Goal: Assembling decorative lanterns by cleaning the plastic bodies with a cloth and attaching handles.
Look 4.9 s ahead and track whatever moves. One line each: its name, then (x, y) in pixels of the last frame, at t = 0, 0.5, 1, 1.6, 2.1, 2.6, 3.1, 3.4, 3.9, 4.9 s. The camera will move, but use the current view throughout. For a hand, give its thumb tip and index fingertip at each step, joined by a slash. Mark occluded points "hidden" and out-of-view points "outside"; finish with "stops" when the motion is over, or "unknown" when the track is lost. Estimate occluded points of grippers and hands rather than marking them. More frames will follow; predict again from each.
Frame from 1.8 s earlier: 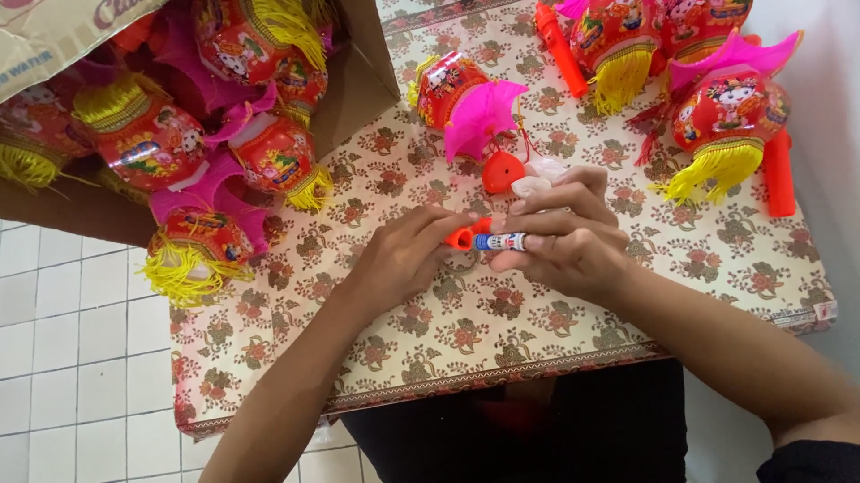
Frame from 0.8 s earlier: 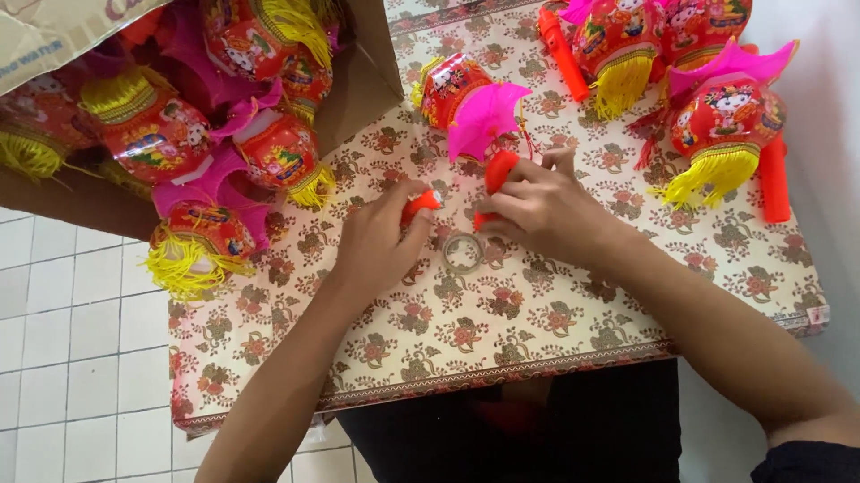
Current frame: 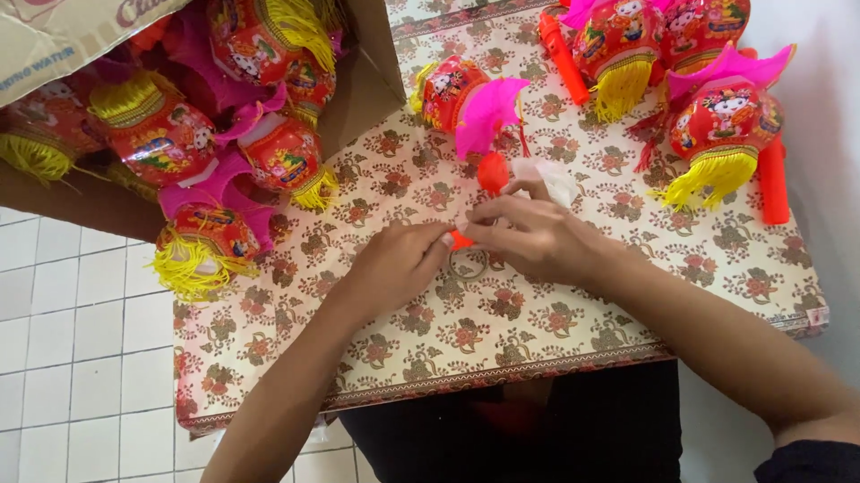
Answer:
red lantern with pink top and yellow tassel: (464, 99) (464, 99) (464, 99) (464, 99) (464, 99) (464, 99) (464, 99) (464, 99) (464, 99) (483, 182)
orange plastic lantern handle: (454, 240) (451, 241) (450, 246) (451, 228) (447, 222) (438, 225) (441, 223) (449, 221) (452, 226) (387, 195)
left hand: (444, 242)/(455, 253) (441, 236)/(439, 270) (454, 246)/(467, 249) (446, 225)/(442, 228) (447, 224)/(446, 219) (449, 235)/(444, 217) (450, 235)/(440, 221) (449, 227)/(444, 215) (462, 238)/(449, 216) (401, 218)/(397, 177)
right hand: (480, 244)/(463, 236) (465, 253)/(468, 233) (468, 259)/(474, 241) (471, 238)/(479, 220) (470, 228)/(480, 216) (475, 226)/(481, 217) (473, 224)/(480, 215) (475, 223)/(486, 212) (477, 228)/(487, 211) (566, 187)/(543, 153)

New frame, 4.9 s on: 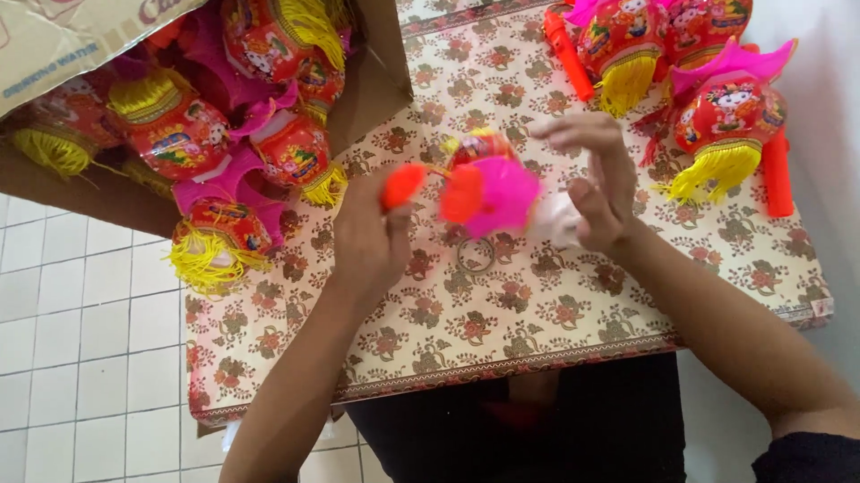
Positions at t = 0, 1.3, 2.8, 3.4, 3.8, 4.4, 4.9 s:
red lantern with pink top and yellow tassel: (489, 177) (525, 140) (532, 129) (529, 110) stops
orange plastic lantern handle: (396, 189) (384, 169) (417, 197) (450, 225) (468, 217) (467, 223) (454, 226)
left hand: (410, 211)/(405, 172) (377, 165)/(412, 194) (437, 207)/(431, 178) (459, 245)/(451, 213) (471, 232)/(469, 208) (467, 232)/(460, 217) (468, 238)/(456, 216)
right hand: (571, 180)/(548, 147) (508, 183)/(560, 105) (524, 167)/(530, 94) (511, 190)/(501, 177) (473, 230)/(487, 202) (474, 239)/(487, 210) (475, 232)/(493, 205)

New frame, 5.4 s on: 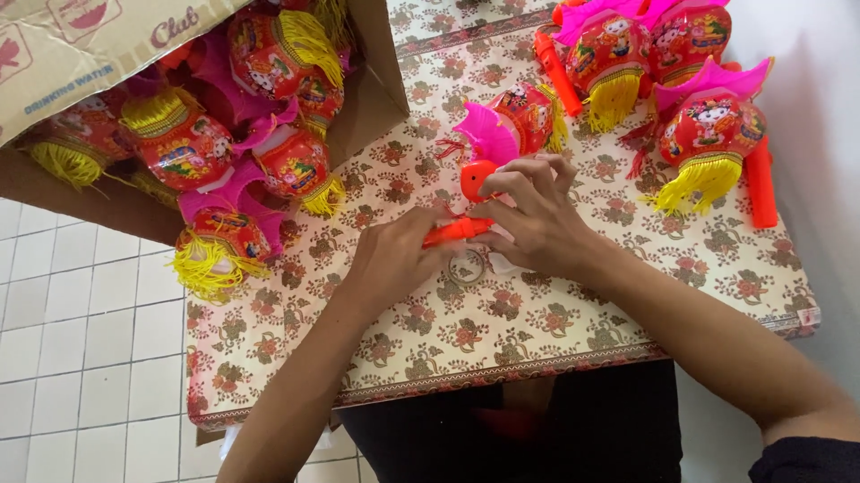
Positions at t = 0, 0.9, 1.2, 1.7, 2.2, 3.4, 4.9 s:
orange plastic lantern handle: (445, 233) (450, 234) (458, 233) (458, 232) (442, 221) (422, 211) (407, 192)
blue and white battery: hidden hidden hidden hidden (454, 220) (467, 263) (460, 266)
left hand: (464, 249)/(450, 223) (461, 251)/(449, 226) (460, 239)/(452, 228) (463, 239)/(455, 231) (453, 234)/(447, 217) (441, 221)/(432, 200) (418, 198)/(411, 183)
right hand: (468, 239)/(479, 210) (465, 242)/(483, 219) (466, 240)/(483, 220) (467, 240)/(478, 221) (470, 231)/(486, 211) (472, 273)/(474, 261) (487, 264)/(490, 256)

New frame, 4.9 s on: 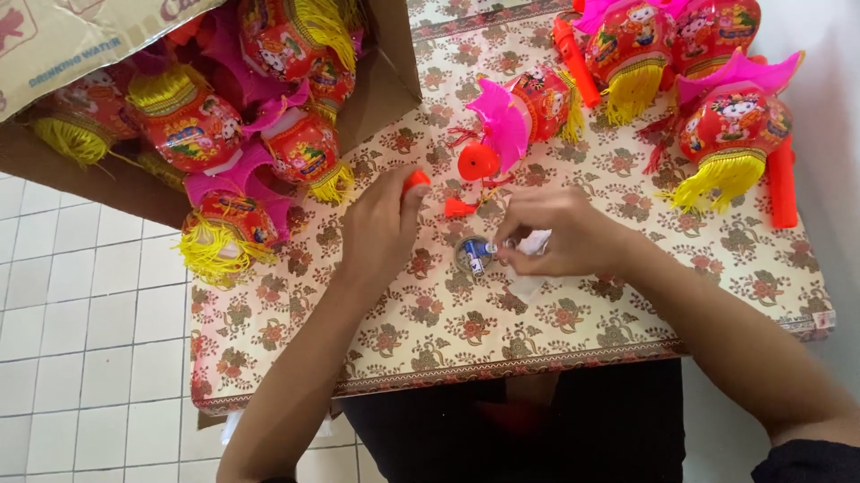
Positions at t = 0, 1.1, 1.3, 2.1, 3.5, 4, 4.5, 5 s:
orange plastic lantern handle: (415, 181) (454, 216) (455, 213) (465, 222) (459, 226) (464, 227) stops
left hand: (426, 188)/(420, 172) (479, 235)/(473, 194) (465, 224)/(471, 199) (473, 234)/(479, 204) (475, 238)/(466, 213) (468, 239)/(453, 222) (480, 234)/(462, 215) (465, 225)/(457, 207)
right hand: (496, 257)/(499, 249) (485, 221)/(490, 205) (486, 215)/(486, 201) (485, 228)/(494, 209) (489, 215)/(499, 200) (491, 217)/(503, 204) (489, 220)/(502, 211) (505, 225)/(503, 203)

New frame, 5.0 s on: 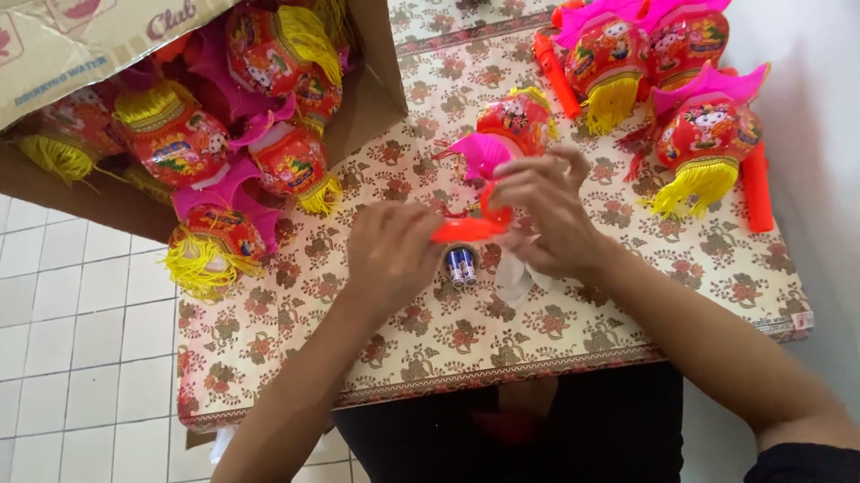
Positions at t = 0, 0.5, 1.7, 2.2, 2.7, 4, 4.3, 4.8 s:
red lantern with pink top and yellow tassel: (508, 133) (478, 166) (514, 143) (513, 142) (514, 140) (424, 156) (436, 166) (463, 193)
orange plastic lantern handle: (456, 231) (392, 185) (392, 179) (385, 180) (377, 190) (331, 181) (345, 185) (385, 196)
white cloth: (519, 278) (519, 278) (519, 278) (519, 278) (519, 278) (522, 268) (533, 188) (492, 209)
left hand: (452, 234)/(444, 216) (378, 202)/(397, 177) (391, 199)/(409, 183) (371, 187)/(406, 198) (378, 197)/(396, 192) (399, 206)/(342, 166) (412, 213)/(342, 162) (459, 267)/(398, 190)
right hand: (491, 233)/(489, 212) (489, 207)/(488, 139) (497, 169)/(537, 121) (497, 168)/(538, 116) (494, 174)/(545, 110) (543, 283)/(513, 219) (543, 181)/(539, 164) (486, 210)/(489, 156)

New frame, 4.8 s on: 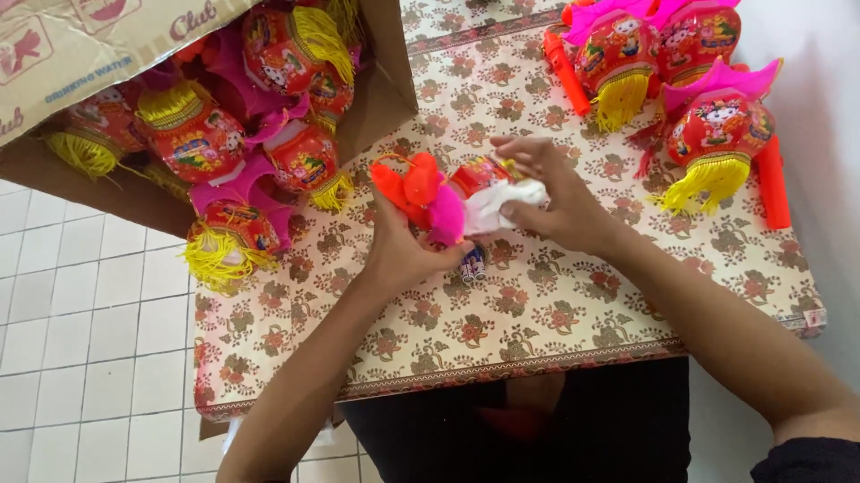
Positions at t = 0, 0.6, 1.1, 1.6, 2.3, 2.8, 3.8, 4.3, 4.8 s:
red lantern with pink top and yellow tassel: (473, 190) (484, 221) (470, 201) (473, 201) (457, 174) (465, 184) (466, 185) (456, 163) (460, 177)
orange plastic lantern handle: (396, 193) (409, 203) (384, 191) (375, 185) (364, 179) (381, 182) (386, 175) (375, 180) (397, 181)
white cloth: (503, 205) (515, 181) (503, 216) (503, 227) (567, 164) (510, 178) (472, 221) (490, 207) (529, 190)
left hand: (468, 263)/(408, 187) (477, 267)/(420, 192) (455, 237)/(399, 168) (442, 216)/(391, 159) (416, 191)/(369, 154) (441, 195)/(395, 160) (458, 200)/(407, 176) (402, 171)/(419, 182) (399, 177)/(453, 185)
right hand: (495, 207)/(498, 154) (512, 184)/(504, 191) (493, 226)/(479, 161) (495, 237)/(487, 162) (576, 167)/(547, 180) (502, 189)/(510, 166) (468, 226)/(461, 213) (492, 213)/(497, 206) (512, 194)/(536, 184)

